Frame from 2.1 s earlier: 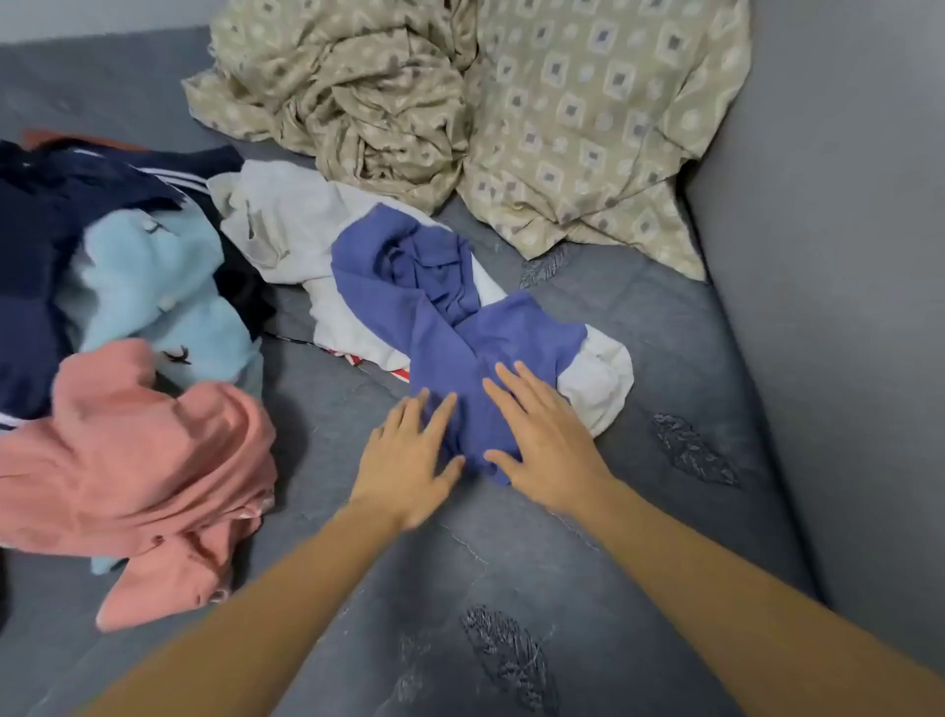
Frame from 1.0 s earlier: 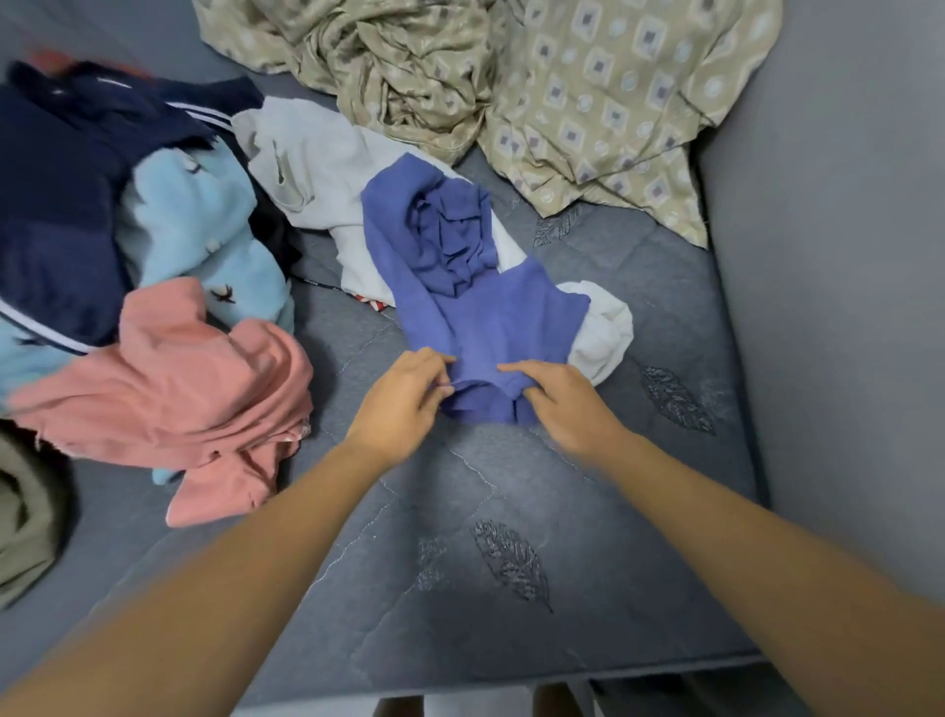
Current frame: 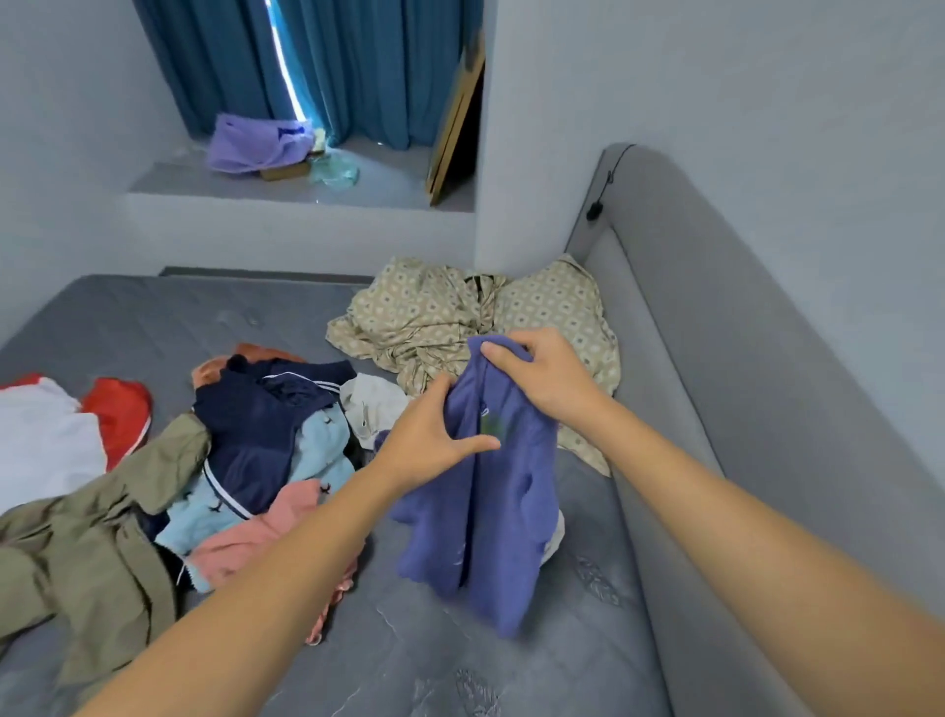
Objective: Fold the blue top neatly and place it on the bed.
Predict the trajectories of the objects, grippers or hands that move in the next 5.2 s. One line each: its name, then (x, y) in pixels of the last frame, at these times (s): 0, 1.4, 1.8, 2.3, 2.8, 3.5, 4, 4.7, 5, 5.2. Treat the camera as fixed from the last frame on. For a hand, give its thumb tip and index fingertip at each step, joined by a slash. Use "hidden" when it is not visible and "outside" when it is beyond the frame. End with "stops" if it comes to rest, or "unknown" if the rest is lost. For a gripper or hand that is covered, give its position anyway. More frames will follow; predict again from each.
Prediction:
blue embroidered top: (484, 500) (517, 405) (519, 463) outside outside (471, 645) (465, 628) (482, 612) stops
left hand: (498, 439)/(467, 403) (381, 246)/(384, 292) (420, 377)/(390, 392) (287, 647)/outside outside (424, 502)/(413, 519) (421, 499)/(415, 504) (534, 511)/(536, 510) (530, 501)/(532, 500) (530, 503)/(531, 502)
right hand: (485, 345)/(492, 372) (672, 254)/(673, 281) (680, 354)/(686, 357) (785, 612)/(816, 685) outside (531, 510)/(531, 521) (518, 499)/(529, 503) (547, 537)/(554, 532) (575, 547)/(588, 557) (589, 556)/(604, 567)

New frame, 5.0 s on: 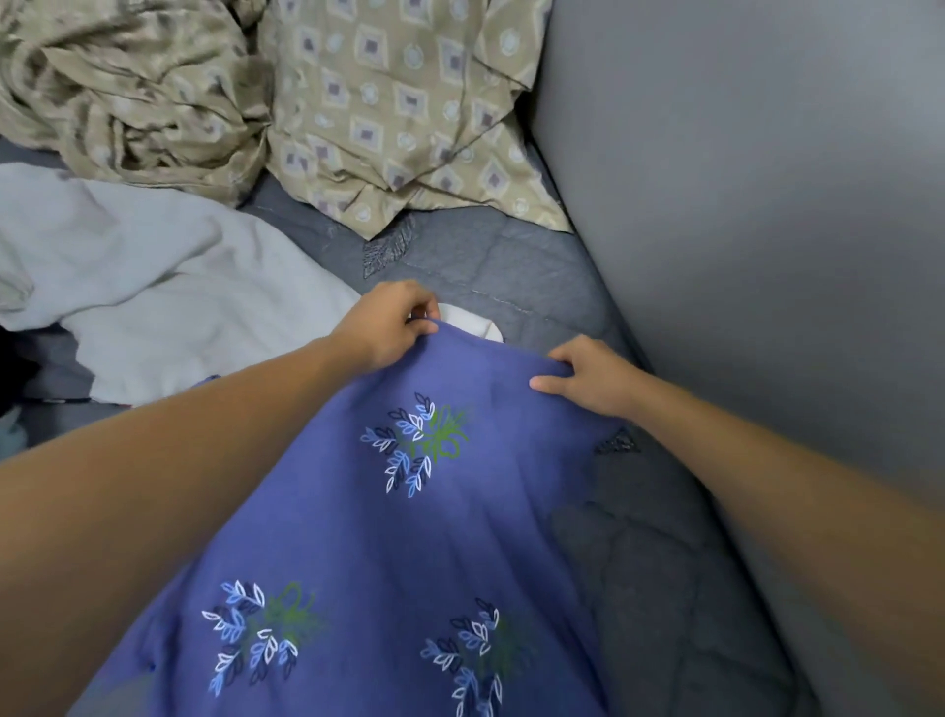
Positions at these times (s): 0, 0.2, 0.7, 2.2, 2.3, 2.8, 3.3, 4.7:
blue embroidered top: (384, 562) (384, 569) (390, 599) (263, 658) (270, 661) (291, 639) (294, 639) outside
left hand: (425, 325)/(428, 323) (427, 330)/(429, 328) (504, 402)/(489, 401) (58, 551)/(100, 546) (67, 545)/(104, 539) (95, 523)/(110, 519) (96, 519)/(87, 510) outside
right hand: (533, 382)/(562, 393) (563, 389)/(596, 401) (537, 387)/(541, 400) (213, 445)/(236, 447) (233, 443)/(257, 440) (275, 430)/(288, 403) (303, 398)/(310, 377) outside

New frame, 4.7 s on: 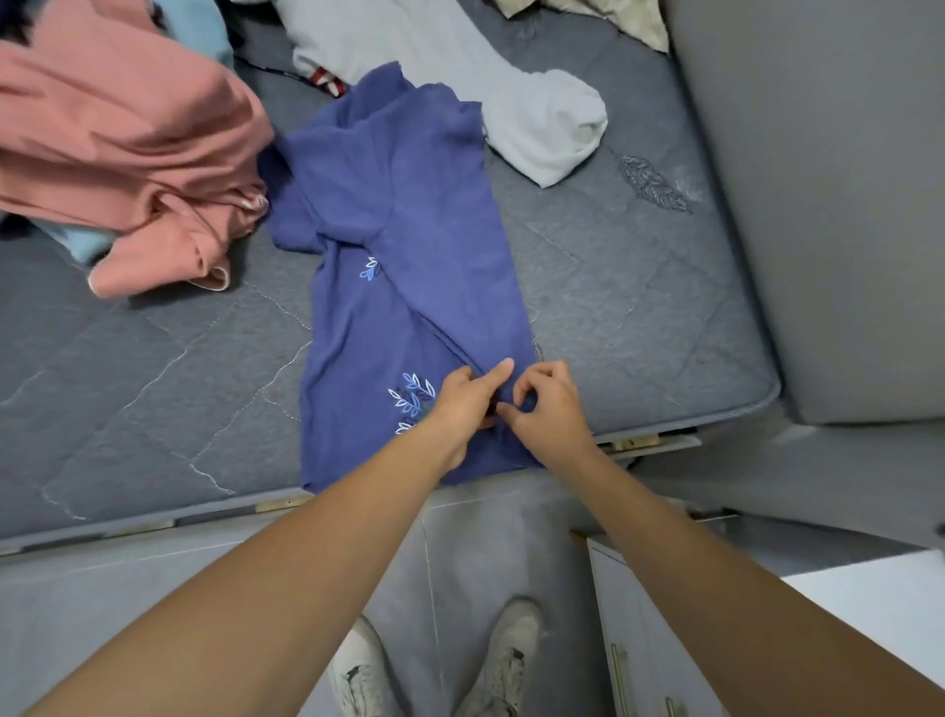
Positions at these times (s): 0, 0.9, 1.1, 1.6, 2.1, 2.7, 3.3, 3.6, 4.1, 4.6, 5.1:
blue embroidered top: (413, 288) (424, 300) (418, 304) (403, 306) (405, 304) (415, 292) (401, 271) (410, 256) (407, 237) (406, 238) (430, 224)
left hand: (512, 363)/(495, 384) (424, 405)/(422, 425) (400, 418)/(392, 453) (366, 444)/(355, 477) (347, 451)/(338, 467) (365, 361)/(336, 338) (333, 202)/(288, 172) (356, 160)/(325, 133) (401, 136)/(379, 128) (406, 116)/(397, 115) (428, 84)/(420, 80)
right hand: (501, 414)/(518, 406) (517, 408)/(520, 421) (526, 414)/(535, 427) (472, 399)/(485, 419) (487, 384)/(500, 394) (480, 346)/(483, 328) (442, 145)/(446, 102) (437, 134)/(449, 121) (433, 139)/(440, 117) (470, 149)/(463, 131) (472, 118)/(489, 99)

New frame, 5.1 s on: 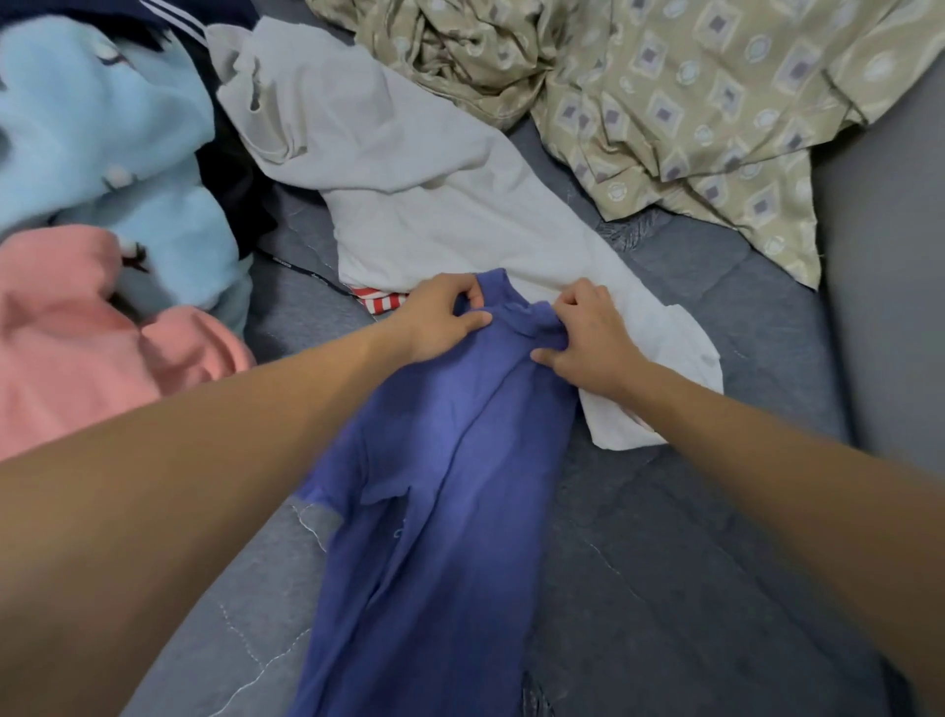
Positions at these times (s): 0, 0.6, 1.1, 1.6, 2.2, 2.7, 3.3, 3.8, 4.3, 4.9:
blue embroidered top: (450, 503) (440, 505) (440, 502) (447, 507) (444, 507) (483, 476) (479, 483) (459, 485) (453, 508) (452, 511)
left hand: (484, 316)/(475, 315) (439, 320)/(432, 324) (447, 331)/(432, 334) (489, 330)/(470, 320) (477, 314)/(469, 322) (490, 232)/(490, 237) (405, 368)/(372, 367) (337, 351)/(330, 363) (356, 415)/(343, 424) (362, 394)/(342, 444)
right hand: (535, 354)/(561, 334) (540, 365)/(530, 356) (539, 357)/(566, 351) (524, 359)/(520, 310) (529, 389)/(554, 366) (593, 298)/(608, 294) (443, 333)/(426, 307) (366, 309)/(375, 311) (380, 404)/(377, 381) (328, 359)/(308, 304)

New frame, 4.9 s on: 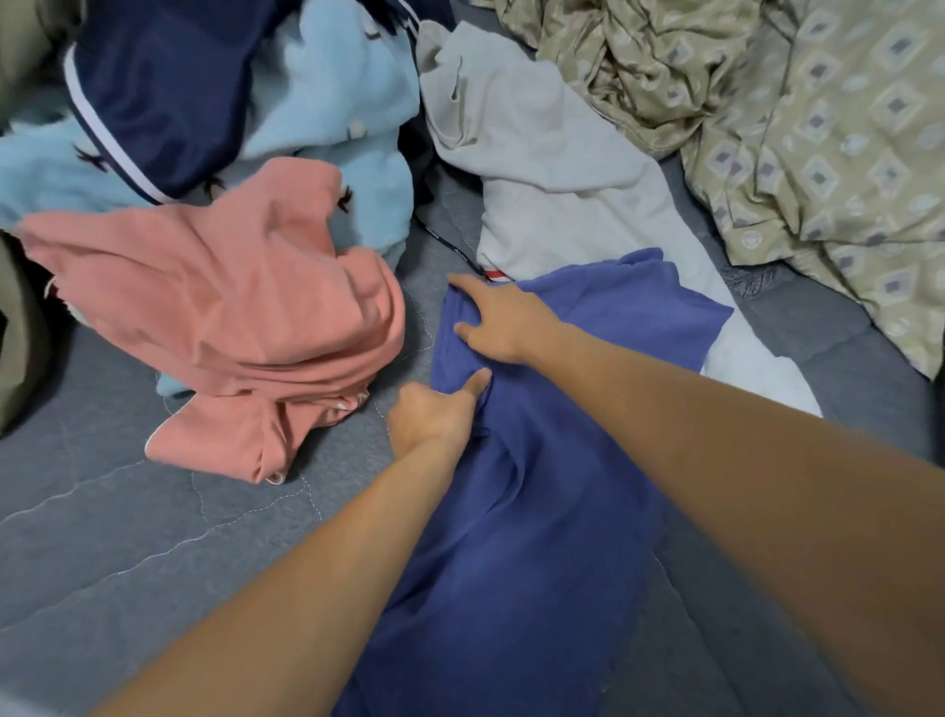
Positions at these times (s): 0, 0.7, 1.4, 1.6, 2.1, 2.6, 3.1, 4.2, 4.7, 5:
blue embroidered top: (539, 488) (536, 482) (548, 495) (530, 501) (545, 502) (540, 535) (526, 597) (570, 502) (560, 460) (562, 456)
left hand: (488, 361)/(451, 402) (456, 385)/(466, 373) (520, 405)/(498, 411) (511, 434)/(476, 426) (463, 626)/(424, 608) outside outside (463, 466)/(469, 470) (487, 445)/(473, 398) (489, 441)/(465, 435)
right hand: (461, 324)/(452, 273) (507, 298)/(515, 287) (536, 355)/(526, 314) (537, 350)/(527, 304) (512, 620)/(532, 550) outside outside (667, 558)/(663, 553) (623, 509)/(652, 497) (614, 515)/(648, 530)

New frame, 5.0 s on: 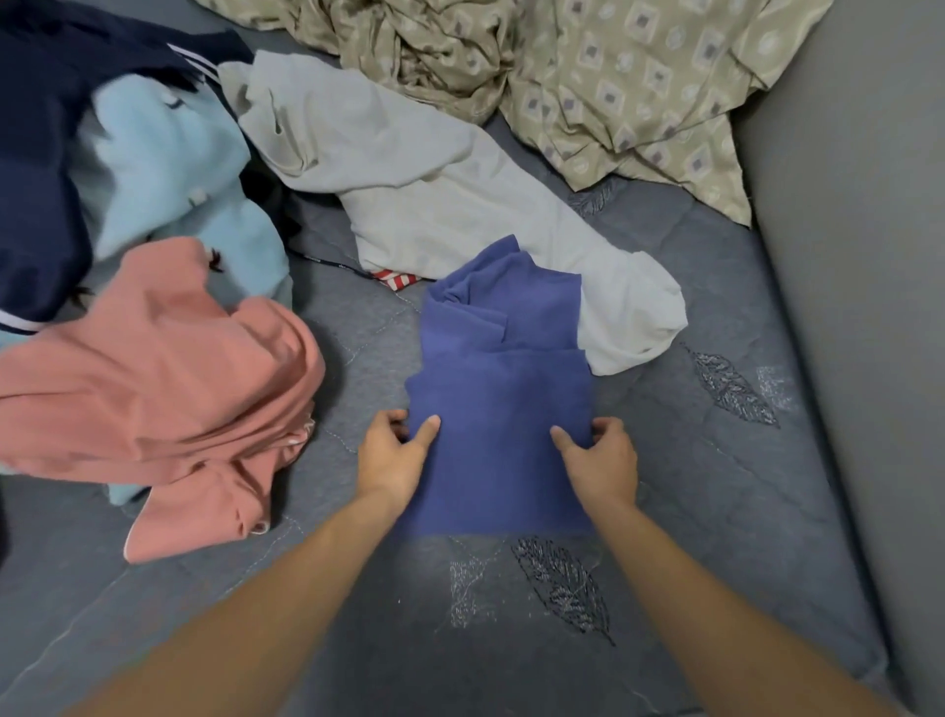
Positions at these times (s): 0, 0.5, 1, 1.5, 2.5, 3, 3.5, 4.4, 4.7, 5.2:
blue embroidered top: (498, 402) (500, 402) (499, 406) (504, 408) (506, 453) (523, 531) (510, 442) (495, 398) (505, 396) (521, 406)
left hand: (434, 416)/(413, 420) (452, 395)/(443, 386) (450, 426)/(445, 426) (444, 457)/(453, 452) (432, 558)/(424, 577) (431, 639)/(414, 626) (413, 432)/(429, 432) (464, 402)/(403, 371) (471, 396)/(444, 415) (480, 407)/(475, 405)
right hand: (555, 430)/(585, 430) (561, 409)/(559, 396) (561, 417)/(570, 425) (553, 461)/(548, 453) (564, 561)/(578, 572) (623, 633)/(643, 592) (598, 415)/(597, 415) (545, 411)/(591, 380) (553, 394)/(579, 409) (575, 402)/(570, 400)

